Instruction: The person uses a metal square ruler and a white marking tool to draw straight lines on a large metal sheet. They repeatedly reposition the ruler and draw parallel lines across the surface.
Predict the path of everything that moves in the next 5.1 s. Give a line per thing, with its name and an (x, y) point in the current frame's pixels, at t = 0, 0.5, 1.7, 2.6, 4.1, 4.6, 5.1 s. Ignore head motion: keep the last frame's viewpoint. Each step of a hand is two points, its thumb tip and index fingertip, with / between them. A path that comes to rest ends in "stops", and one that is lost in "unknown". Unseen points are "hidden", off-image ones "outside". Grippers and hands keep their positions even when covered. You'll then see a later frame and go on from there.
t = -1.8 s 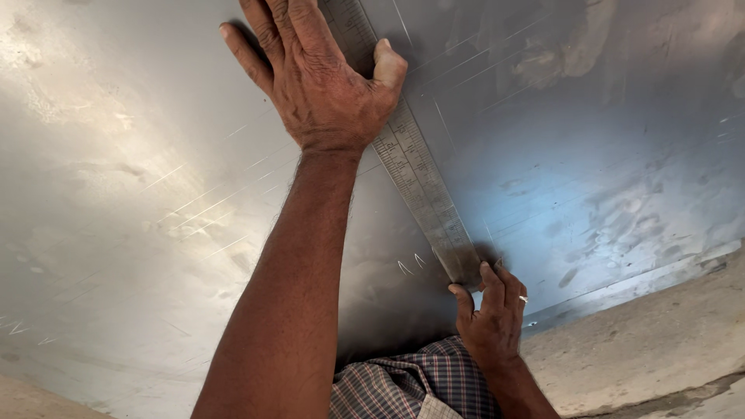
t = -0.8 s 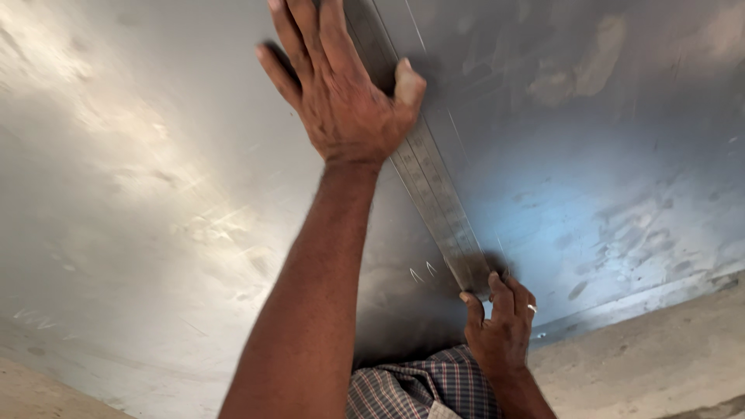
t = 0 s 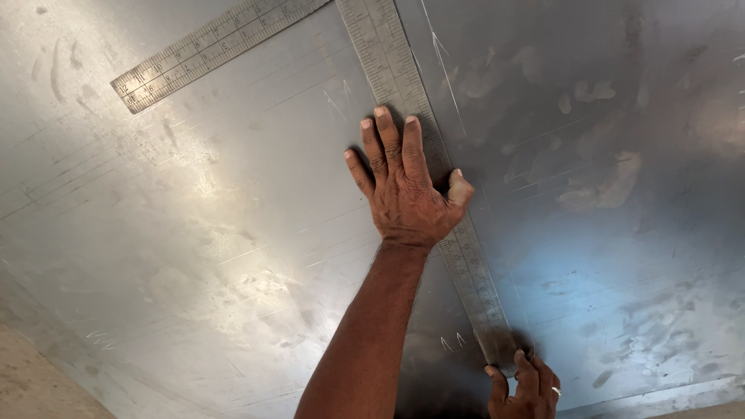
L-shaped metal square ruler: (402, 99) (432, 126) (404, 104) (421, 124) (467, 243) (474, 244) (451, 236)
small white marking tool: hidden hidden hidden hidden hidden (551, 332) (526, 349)
left hand: (452, 173)/(407, 119) (456, 177)/(414, 120) (455, 259)/(421, 161) (441, 229)/(432, 157) (461, 254)/(422, 153) (468, 235)/(426, 146) unknown
right hand: (490, 368)/(520, 357) (488, 368)/(517, 352) (494, 170)/(505, 134) (413, 28)/(424, 25) (518, 333)/(524, 338) (500, 362)/(538, 337) (475, 377)/(509, 353)

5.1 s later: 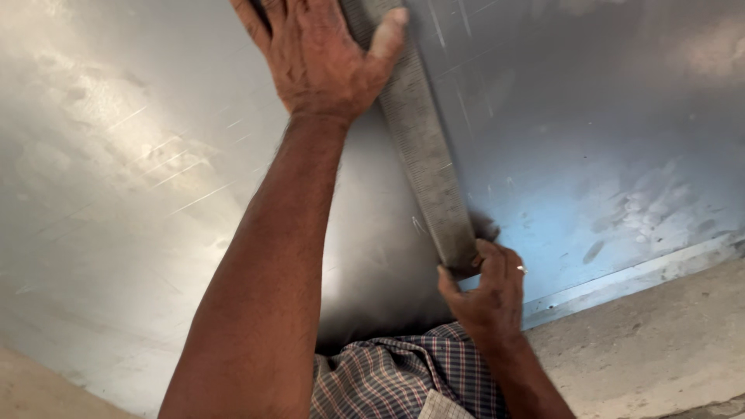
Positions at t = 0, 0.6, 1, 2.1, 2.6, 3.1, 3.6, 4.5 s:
L-shaped metal square ruler: (410, 116) (410, 115) (408, 107) outside outside (384, 5) (385, 12) outside
right hand: (441, 271)/(476, 240) (447, 265)/(483, 236) (449, 263)/(482, 236) (452, 274)/(486, 251) (454, 275)/(488, 253) (450, 265)/(487, 240) (452, 265)/(486, 239) (458, 266)/(488, 244)

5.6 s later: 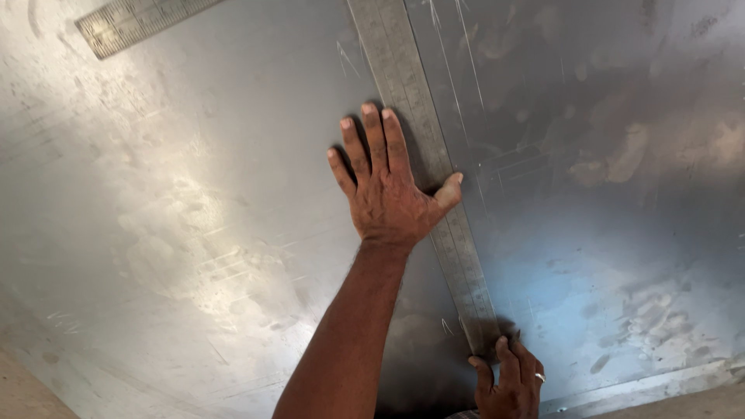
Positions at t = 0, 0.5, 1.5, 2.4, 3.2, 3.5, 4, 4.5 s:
L-shaped metal square ruler: (419, 122) (428, 132) (404, 92) (408, 84) (426, 108) (430, 99) (453, 170) (455, 185)
small white marking tool: hidden (514, 335) (535, 277) outside hidden hidden hidden hidden
left hand: (460, 179)/(384, 115) (465, 181)/(387, 110) (455, 252)/(414, 150) (452, 239)/(422, 148) (437, 214)/(425, 138) (444, 222)/(413, 124) (460, 231)/(417, 115) (457, 238)/(415, 126)
right hand: (473, 359)/(502, 342) (475, 360)/(503, 339) (526, 290)/(532, 280) outside (437, 22)/(453, 41) (490, 235)/(493, 239) (515, 285)/(526, 294) (454, 103)/(462, 107)

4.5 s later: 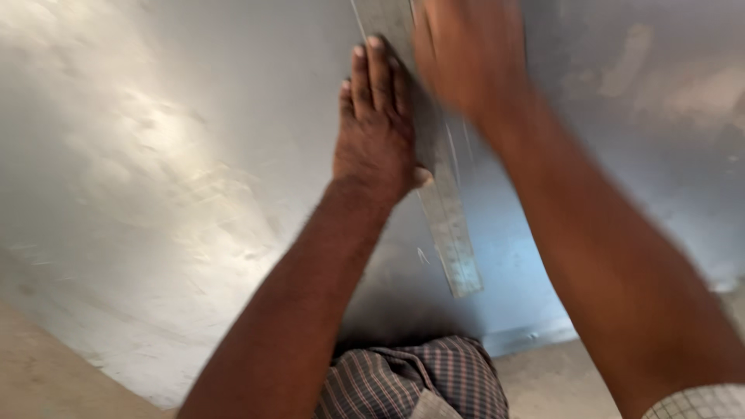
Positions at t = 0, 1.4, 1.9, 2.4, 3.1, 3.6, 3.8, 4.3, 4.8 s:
L-shaped metal square ruler: (428, 128) (429, 195) (424, 194) (425, 192) (398, 25) (396, 26) (398, 28) (402, 29) (405, 38)
right hand: (431, 39)/(439, 44) (450, 322)/(483, 301) (447, 319)/(479, 298) (450, 320)/(478, 300) (452, 319)/(481, 310) stops

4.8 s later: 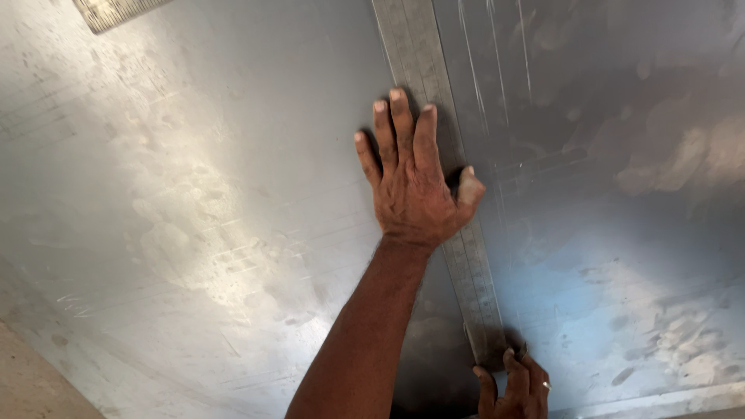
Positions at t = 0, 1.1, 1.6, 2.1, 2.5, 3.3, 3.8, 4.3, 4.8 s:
L-shaped metal square ruler: (428, 87) (445, 141) (443, 128) (422, 54) (423, 51) (418, 55) (452, 215) (401, 31) (408, 15)
small white marking tool: hidden (523, 338) hidden hidden hidden hidden (515, 316) (538, 322) outside
left hand: (467, 161)/(424, 102) (463, 154)/(418, 90) (465, 153)/(421, 89) (462, 155)/(421, 85) (463, 153)/(423, 85) (467, 149)/(424, 86) (441, 209)/(421, 74) (457, 221)/(424, 78) (448, 226)/(434, 82)
right hand: (479, 366)/(510, 351) (475, 365)/(506, 346) (481, 364)/(509, 345) (482, 359)/(512, 345) (482, 358)/(512, 344) (479, 362)/(510, 344) (473, 341)/(502, 321) (533, 332)/(532, 326) outside

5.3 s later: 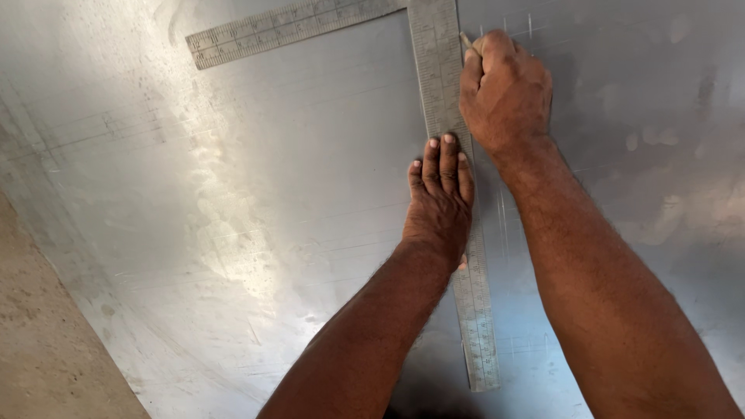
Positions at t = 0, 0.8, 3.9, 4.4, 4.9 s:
L-shaped metal square ruler: (445, 111) (453, 107) (451, 268) (442, 108) (444, 111)
small white marking tool: (470, 43) hidden (503, 366) stops
left hand: (463, 268)/(464, 142) (462, 261)/(462, 151) (461, 190)/(427, 142) (467, 196)/(431, 141) (468, 197)/(433, 140)
right hand: (470, 54)/(479, 62) (483, 39)/(498, 60) (457, 396)/(489, 376) stops

